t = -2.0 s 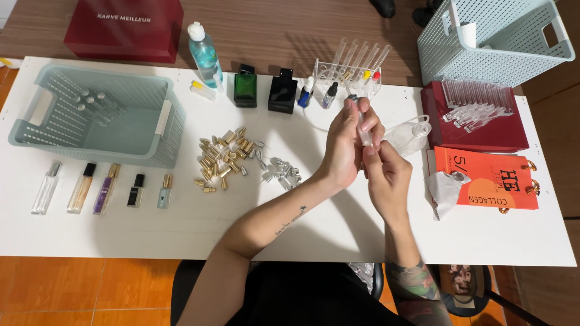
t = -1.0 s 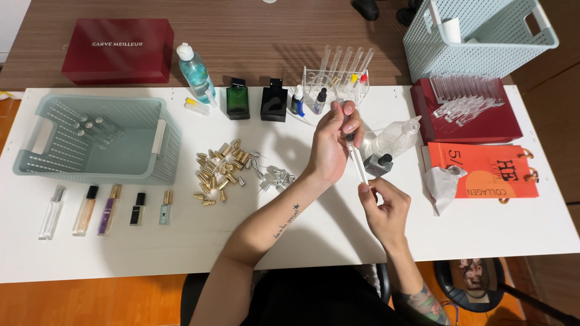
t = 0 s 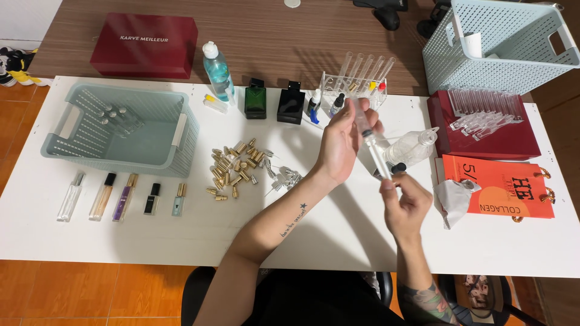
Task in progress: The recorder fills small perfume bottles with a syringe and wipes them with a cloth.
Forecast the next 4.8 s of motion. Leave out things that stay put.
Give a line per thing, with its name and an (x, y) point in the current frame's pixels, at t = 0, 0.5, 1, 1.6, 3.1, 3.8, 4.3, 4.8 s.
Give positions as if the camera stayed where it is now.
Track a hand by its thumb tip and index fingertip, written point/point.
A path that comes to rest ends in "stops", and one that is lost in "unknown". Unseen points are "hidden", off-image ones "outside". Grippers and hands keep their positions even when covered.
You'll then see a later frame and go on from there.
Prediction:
clear plastic syringe: (370, 140) (402, 135) (487, 96) (420, 108) (413, 130) (412, 139) (337, 165) (349, 163)
clear tube with blue clamp: (314, 115) (316, 138) (365, 193) (336, 201) (335, 209) (322, 186) (305, 160) (307, 142)
left hand: (347, 99)/(366, 111) (357, 101)/(386, 103) (373, 150)/(384, 136) (350, 144)/(350, 142) (354, 156)/(355, 170) (281, 114)/(289, 123) (213, 81)/(235, 70) (311, 134)/(313, 124)
right hand: (386, 179)/(386, 186) (397, 142)/(414, 115) (498, 92)/(479, 88) (490, 97)/(429, 126) (473, 105)/(430, 145) (418, 142)/(394, 135) (332, 176)/(323, 164) (340, 171)/(326, 158)

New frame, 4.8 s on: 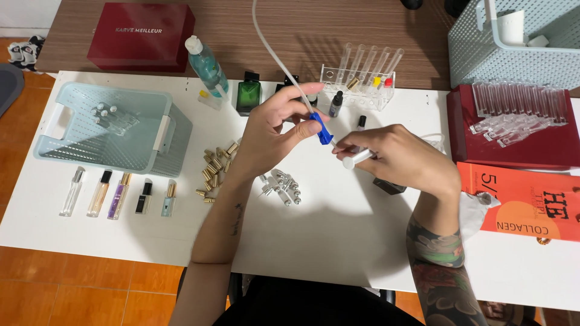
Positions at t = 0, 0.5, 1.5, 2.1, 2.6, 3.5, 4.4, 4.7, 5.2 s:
clear plastic syringe: (362, 156) (365, 162) (373, 153) (367, 145) (481, 115) (478, 107) (470, 109) (482, 107) (575, 117)
clear tube with blue clamp: (320, 129) (308, 131) (316, 149) (325, 152) (373, 148) (358, 156) (330, 159) (333, 156) (344, 163)
left hand: (318, 124)/(322, 112) (310, 122)/(316, 114) (322, 135)/(326, 128) (326, 144)/(329, 137) (334, 151)/(340, 139) (335, 152)/(340, 118) (321, 165)/(339, 123) (317, 163)/(355, 119) (323, 171)/(375, 135)
right hand: (352, 164)/(338, 149) (355, 172)/(339, 150) (339, 151)/(337, 138) (333, 150)/(339, 152) (453, 109)/(438, 105) (545, 73)/(487, 117) (508, 80)/(481, 115) (533, 78)/(489, 116) outside/(560, 122)

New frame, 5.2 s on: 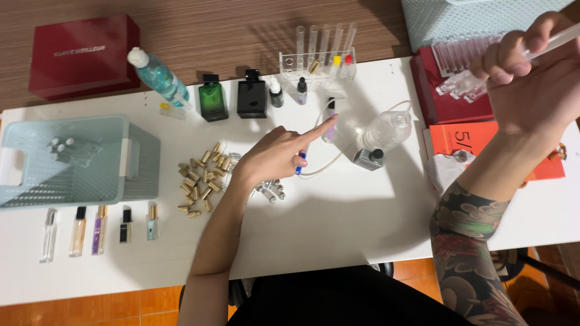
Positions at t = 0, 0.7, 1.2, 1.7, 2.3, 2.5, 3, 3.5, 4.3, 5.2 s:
clear plastic syringe: (521, 56) (540, 51) (550, 40) (356, 119) (365, 83) (359, 74) (360, 68) (383, 57) (362, 66) (354, 71)
clear tube with blue clamp: (300, 163) (301, 154) (258, 177) stops
small clear glass bottle: hidden hidden (512, 46) (317, 120) (290, 115) (289, 115) (289, 114) (298, 121) (304, 127) (305, 125)
left hand: (293, 163)/(335, 115) (288, 150)/(306, 118) (304, 134)/(309, 103) (316, 146)/(310, 98) (299, 134)/(291, 101) (299, 132)/(292, 103) (299, 132)/(292, 102) (308, 137)/(303, 112) (314, 142)/(310, 118) (313, 142)/(306, 117)
right hand: outside/(508, 64) (522, 55)/(537, 61) (527, 49)/(537, 44) (330, 127)/(332, 104) (340, 94)/(348, 53) (339, 82)/(377, 15) (347, 76)/(392, 23) (373, 50)/outside (352, 61)/(407, 6) (346, 68)/(395, 17)

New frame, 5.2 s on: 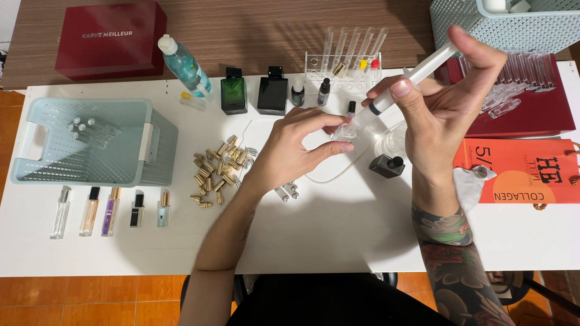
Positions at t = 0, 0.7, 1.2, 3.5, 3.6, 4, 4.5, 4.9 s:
clear plastic syringe: (406, 84) (393, 98) (382, 104) hidden hidden (467, 106) (412, 113) (379, 110)
clear tube with blue clamp: (309, 177) (309, 177) (309, 177) (276, 145) (285, 142) (292, 154) (261, 173) (242, 175)
small clear glass bottle: (344, 132) (343, 133) (340, 132) (315, 143) stops
left hand: (350, 150)/(346, 124) (350, 150)/(344, 124) (348, 149)/(342, 124) (276, 110)/(273, 89) (286, 106)/(285, 84) (302, 109)/(299, 110) (290, 127)/(287, 114) (279, 118)/(285, 104)
right hand: (399, 80)/(458, 35) (400, 84)/(436, 73) (393, 88)/(421, 79) unknown

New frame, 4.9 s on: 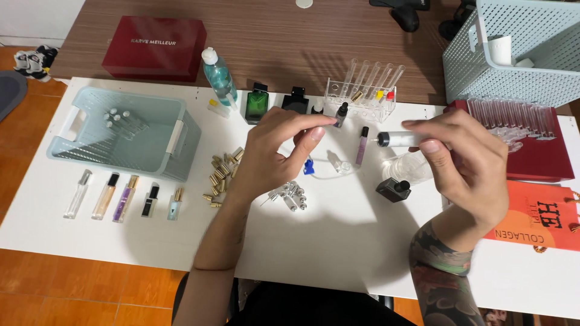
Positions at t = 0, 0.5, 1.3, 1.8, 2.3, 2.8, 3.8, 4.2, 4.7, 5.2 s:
clear plastic syringe: (410, 139) (378, 143) (373, 142) (378, 139) (374, 142) (359, 149) (432, 137) (459, 144) (496, 169) (505, 198)
clear tube with blue clamp: (309, 167) (303, 172) (302, 167) (302, 164) (303, 166) (309, 172) (308, 151) (324, 151) (331, 186) (329, 181)
left hand: (322, 134)/(330, 122) (322, 136)/(325, 122) (325, 136)/(324, 126) (321, 133)/(325, 123) (323, 134)/(325, 127) (303, 126)/(312, 130) (317, 138)/(321, 144) (328, 153)/(332, 165) (323, 194)/(364, 176) (361, 207)/(373, 174)
right hand: (418, 137)/(417, 123) (365, 153)/(376, 132) (360, 149)/(369, 130) (365, 145)/(374, 127) (361, 151)/(370, 133) (348, 152)/(356, 142) (421, 134)/(432, 124) (452, 139)/(460, 134) (496, 165)/(492, 162) (504, 196)/(498, 196)

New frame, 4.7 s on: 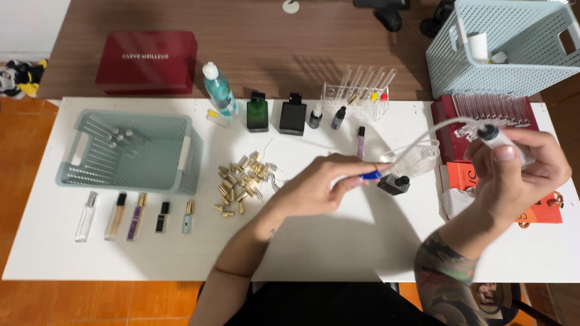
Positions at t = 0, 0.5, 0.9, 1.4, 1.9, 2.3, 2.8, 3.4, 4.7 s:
clear plastic syringe: (505, 147) (509, 171) (426, 183) (397, 169) (377, 171) (374, 173) (378, 172) (461, 172) (468, 156)
clear tube with blue clamp: (371, 175) (383, 171) (341, 174) (335, 158) (331, 145) (327, 140) (327, 140) hidden (394, 208)
left hand: (348, 183)/(390, 163) (394, 191)/(404, 161) (411, 186)/(424, 164) (382, 155)/(406, 159) (361, 144)/(380, 161) (350, 138)/(373, 155) (350, 132)/(372, 147) (393, 157)/(423, 151) (396, 172)/(396, 167)
right hand: (507, 143)/(499, 141) (509, 169)/(502, 169) (427, 184)/(438, 171) (402, 187)/(400, 191) (384, 196)/(387, 198) (386, 210)/(392, 214) (396, 209)/(404, 215) (481, 183)/(460, 159) (564, 165)/(477, 179)

